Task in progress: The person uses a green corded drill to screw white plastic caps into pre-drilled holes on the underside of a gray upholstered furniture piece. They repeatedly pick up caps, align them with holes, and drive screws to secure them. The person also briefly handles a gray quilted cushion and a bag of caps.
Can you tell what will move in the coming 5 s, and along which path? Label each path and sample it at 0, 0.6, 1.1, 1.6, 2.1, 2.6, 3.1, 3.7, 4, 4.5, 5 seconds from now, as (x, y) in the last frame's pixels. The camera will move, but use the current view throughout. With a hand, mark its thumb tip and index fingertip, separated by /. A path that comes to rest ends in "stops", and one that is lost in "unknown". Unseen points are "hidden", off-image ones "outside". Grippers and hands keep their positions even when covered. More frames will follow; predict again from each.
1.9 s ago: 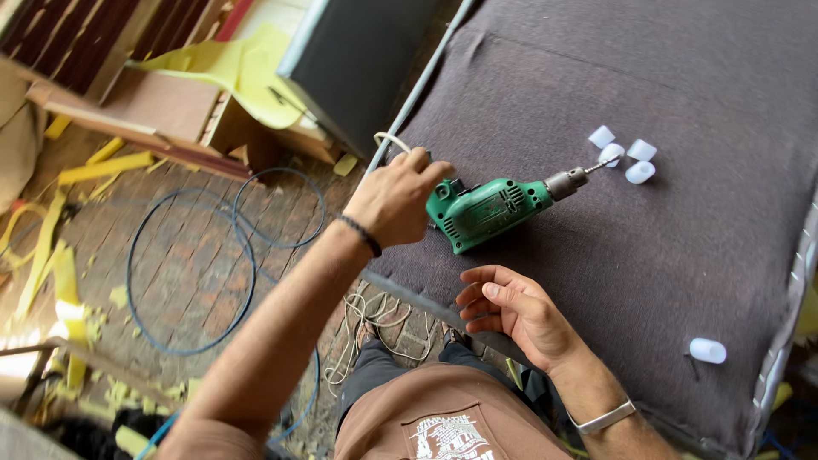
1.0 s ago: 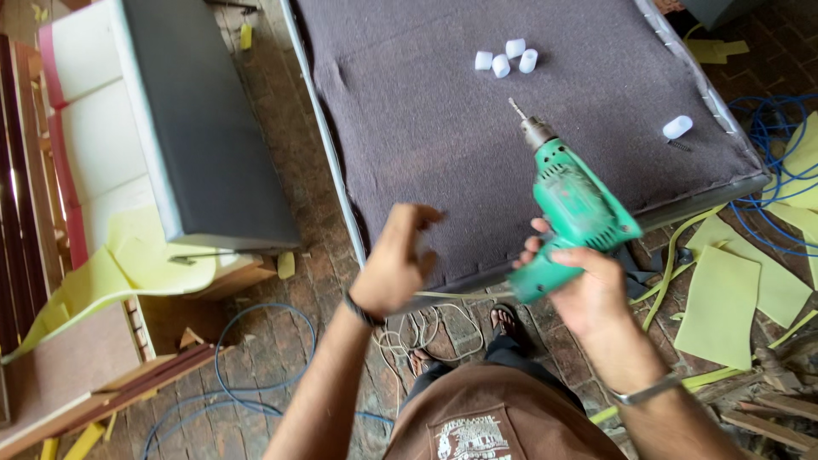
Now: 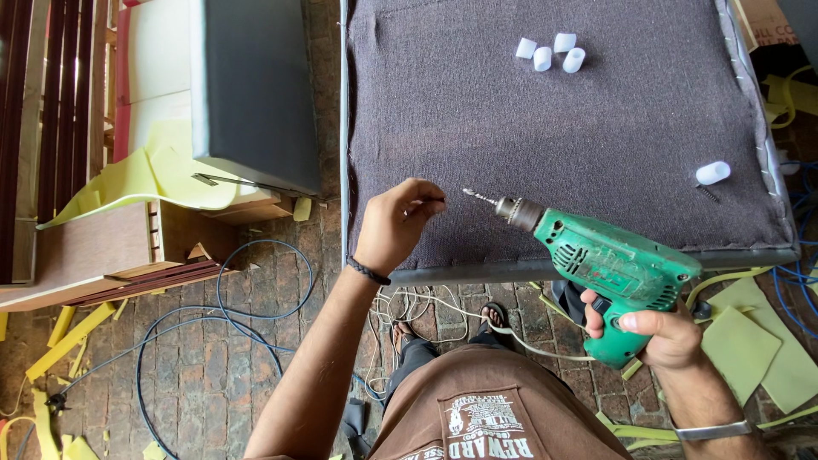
green corded drill: (611, 262) (595, 255) (598, 233) (581, 217) (505, 176) (413, 191) (389, 199) (402, 205) (494, 190) (447, 210) (412, 228)
white plastic cap: (408, 216) (406, 224) (404, 229) (374, 262) (379, 253) (379, 253) (376, 256) (380, 256) (384, 263) stops
small black screw: (435, 199) (436, 213) (420, 199) (402, 226) (389, 247) hidden hidden hidden hidden hidden hidden
left hand: (438, 204)/(437, 192) (438, 214)/(438, 206) (417, 239)/(408, 214) (377, 264)/(372, 254) (382, 265)/(375, 245) (386, 262)/(375, 243) (388, 257)/(372, 247) (394, 261)/(377, 246) (397, 268)/(382, 250) (403, 272)/(389, 248) (406, 271)/(385, 251)
right hand: (633, 321)/(595, 284) (630, 310)/(589, 280) (637, 285)/(591, 258) (628, 266)/(577, 232) (577, 206)/(562, 191) (479, 192)/(489, 176) (454, 193)/(466, 180) (468, 191)/(468, 181) (547, 227)/(518, 208) (515, 224)/(529, 208) (481, 232)/(447, 187)

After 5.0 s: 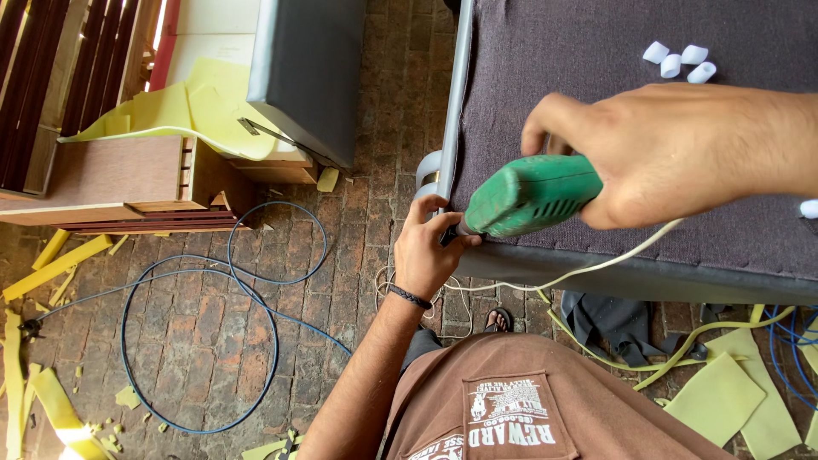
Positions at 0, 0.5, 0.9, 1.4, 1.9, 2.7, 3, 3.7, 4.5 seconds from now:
green corded drill: (527, 195) (511, 178) (513, 159) (516, 129) (523, 162) (515, 194) (514, 195) (592, 151) outside
white plastic cap: (463, 226) (458, 225) (457, 227) (449, 209) (455, 218) hidden hidden (466, 182) (466, 182)
left hand: (481, 242)/(461, 218) (471, 233)/(454, 214) (467, 231)/(452, 214) (461, 217)/(446, 201) (459, 227)/(456, 208) (462, 231)/(462, 202) (465, 236)/(464, 202) (461, 221)/(463, 194) (688, 95)/(692, 81)
right hand: (616, 211)/(576, 157) (575, 206)/(532, 161) (574, 192)/(545, 146) (551, 170)/(533, 132) (571, 205)/(512, 143) (603, 170)/(498, 170) (597, 178)/(503, 178) (640, 207)/(599, 151) outside

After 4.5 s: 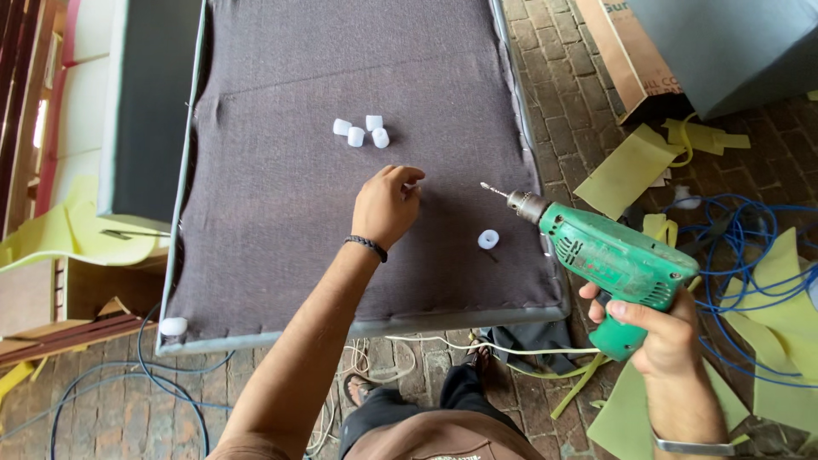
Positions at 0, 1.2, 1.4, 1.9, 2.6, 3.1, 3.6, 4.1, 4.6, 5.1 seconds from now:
green corded drill: (613, 259) (545, 312) (542, 309) (574, 279) (593, 262) (600, 270) (602, 265) (598, 274) (600, 284) (576, 291)
small black screw: (492, 256) (393, 223) (386, 222) (415, 226) (424, 234) (431, 234) (437, 232) (427, 239) (418, 243) (392, 255)
left hand: (418, 187)/(420, 175) (391, 221)/(397, 218) (385, 217)/(396, 206) (406, 215)/(418, 217) (414, 224)/(425, 223) (425, 226)/(435, 221) (425, 224)/(436, 221) (420, 234)/(428, 221) (406, 235)/(423, 232) (388, 246)/(402, 240)
right hand: (619, 306)/(607, 264) (548, 369)/(542, 311) (550, 366)/(541, 309) (593, 331)/(572, 284) (619, 313)/(588, 270) (626, 321)/(597, 279) (622, 314)/(594, 275) (618, 320)/(589, 277) (625, 334)/(592, 288) (595, 347)/(566, 290)

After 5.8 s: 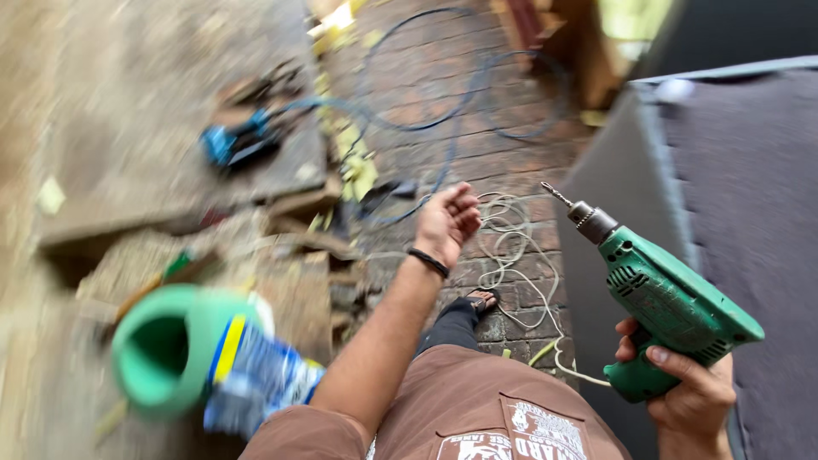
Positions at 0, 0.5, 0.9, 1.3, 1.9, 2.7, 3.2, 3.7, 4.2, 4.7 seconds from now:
green corded drill: (671, 300) (462, 267) (400, 293) (379, 300) (265, 330) (282, 281) (378, 264) (466, 295) (690, 428) outside
left hand: (453, 189)/(465, 189) (313, 342)/(321, 333) (276, 404)/(275, 397) (250, 409)/(237, 412) outside (209, 373)/(208, 363) (231, 334)/(231, 332) (331, 281)/(326, 271) (512, 288)/(521, 258) (605, 351)/(623, 319)
right hand: (654, 353)/(649, 307) (488, 314)/(464, 282) (426, 336)/(405, 305) (398, 339)/(382, 303) (301, 360)/(270, 333) (309, 310)/(290, 292) (395, 297)/(380, 275) (478, 334)/(459, 288) outside/(686, 417) outside

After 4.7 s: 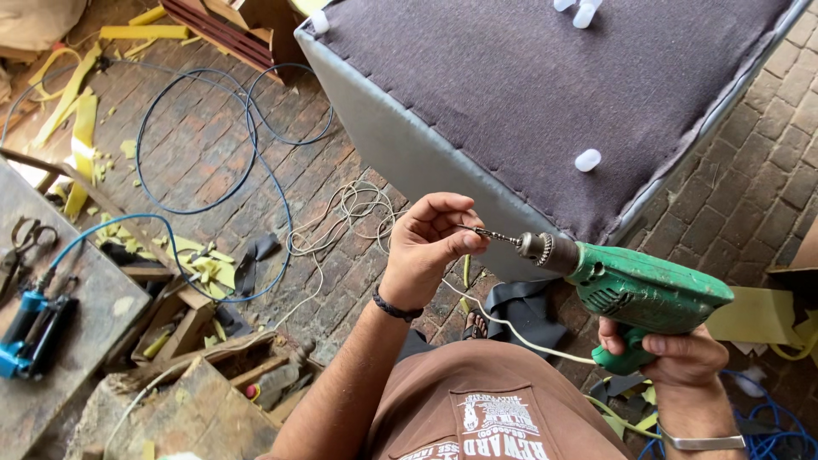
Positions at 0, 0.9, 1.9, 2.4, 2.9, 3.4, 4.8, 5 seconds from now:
green corded drill: (645, 291) (412, 287) (235, 229) (188, 257) (154, 252) (251, 209) (591, 368) (614, 386)
small black screw: hidden hidden hidden hidden hidden (164, 209) (497, 212) (543, 212)
left hand: (470, 235)/(467, 203) outside/(269, 456) outside (53, 405)/(50, 406) (128, 378)/(122, 384) (163, 207)/(169, 201) (494, 204)/(508, 213) (530, 197)/(551, 212)
right hand: (656, 342)/(618, 307) (443, 307)/(408, 291) (256, 247)/(244, 240) (199, 267)/(198, 267) (161, 267)/(163, 263) (253, 238)/(253, 219) (562, 422)/(591, 369) (571, 434)/(612, 385)

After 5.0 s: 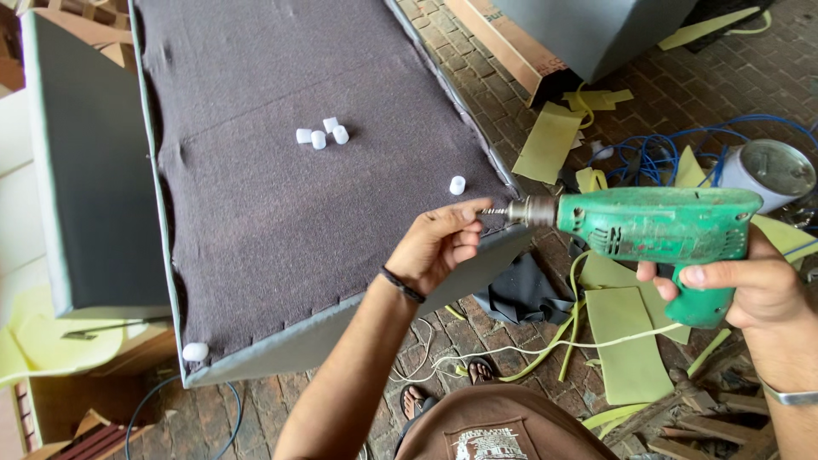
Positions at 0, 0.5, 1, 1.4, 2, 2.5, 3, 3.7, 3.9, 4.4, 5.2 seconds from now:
green corded drill: (658, 226) (664, 179) (601, 127) (561, 125) (517, 137) (507, 157) (499, 153) (536, 128) (524, 146) (452, 260) (381, 426)
white plastic cap: (458, 185) (464, 199) (462, 197) (468, 197) (461, 199) hidden hidden (462, 219) stops
bunch of white plastic caps: (323, 133) (323, 133) (323, 133) (323, 133) (323, 133) (323, 133) (323, 133) (323, 133) (323, 133) (301, 148) (284, 190)
small black screw: (478, 212) (483, 182) (472, 184) hidden hidden hidden hidden hidden hidden hidden hidden
left hand: (461, 216)/(479, 207) (469, 201)/(463, 187) (465, 206)/(464, 178) (468, 208)/(472, 194) (479, 212)/(471, 190) (472, 214)/(467, 173) (471, 215)/(465, 170) (438, 219)/(448, 191) (416, 258)/(424, 237) (328, 161)/(302, 128) (302, 194)/(295, 184)
right hand: (697, 275)/(655, 228) (702, 225)/(671, 181) (640, 164)/(617, 138) (590, 161)/(582, 137) (564, 154)/(533, 133) (558, 154)/(508, 140) (553, 148)/(498, 140) (576, 161)/(543, 112) (541, 190)/(525, 156) (446, 297)/(442, 272) outside/(372, 435)

